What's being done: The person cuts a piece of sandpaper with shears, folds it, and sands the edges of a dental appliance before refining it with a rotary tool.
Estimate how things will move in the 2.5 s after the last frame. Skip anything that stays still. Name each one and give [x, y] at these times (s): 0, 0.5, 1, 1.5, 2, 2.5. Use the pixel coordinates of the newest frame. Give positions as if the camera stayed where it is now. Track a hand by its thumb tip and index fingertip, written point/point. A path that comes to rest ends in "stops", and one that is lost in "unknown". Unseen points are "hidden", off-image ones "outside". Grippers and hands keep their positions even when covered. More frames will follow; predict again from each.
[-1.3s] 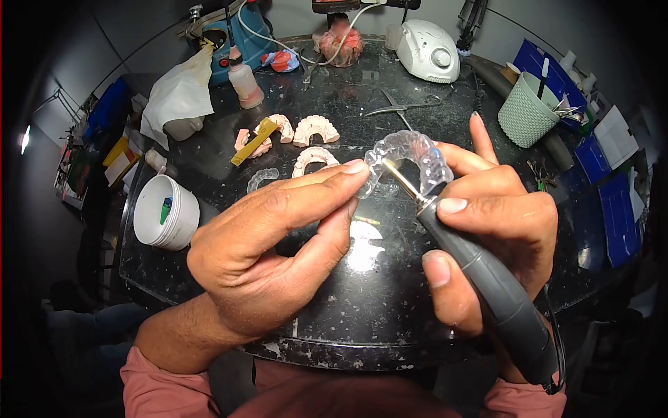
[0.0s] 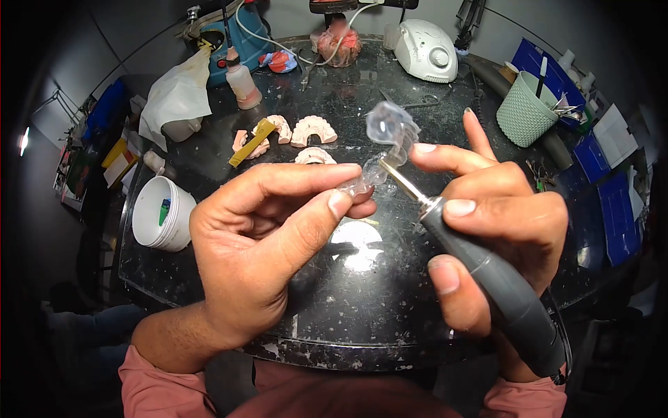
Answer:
clear plastic dental retainer: [390, 149] [390, 135] [390, 161] [391, 159] [384, 130] [385, 129]
black rotary tool handpiece: [495, 280] [477, 293] [492, 286] [486, 296] [469, 302] [484, 292]
left hand: [332, 200]/[344, 168] [326, 197]/[345, 169] [327, 209]/[337, 179] [330, 214]/[340, 185] [339, 209]/[349, 170] [340, 204]/[353, 170]
right hand: [413, 282]/[459, 213] [405, 291]/[445, 227] [401, 298]/[444, 222] [402, 304]/[448, 232] [388, 301]/[436, 240] [405, 330]/[455, 225]

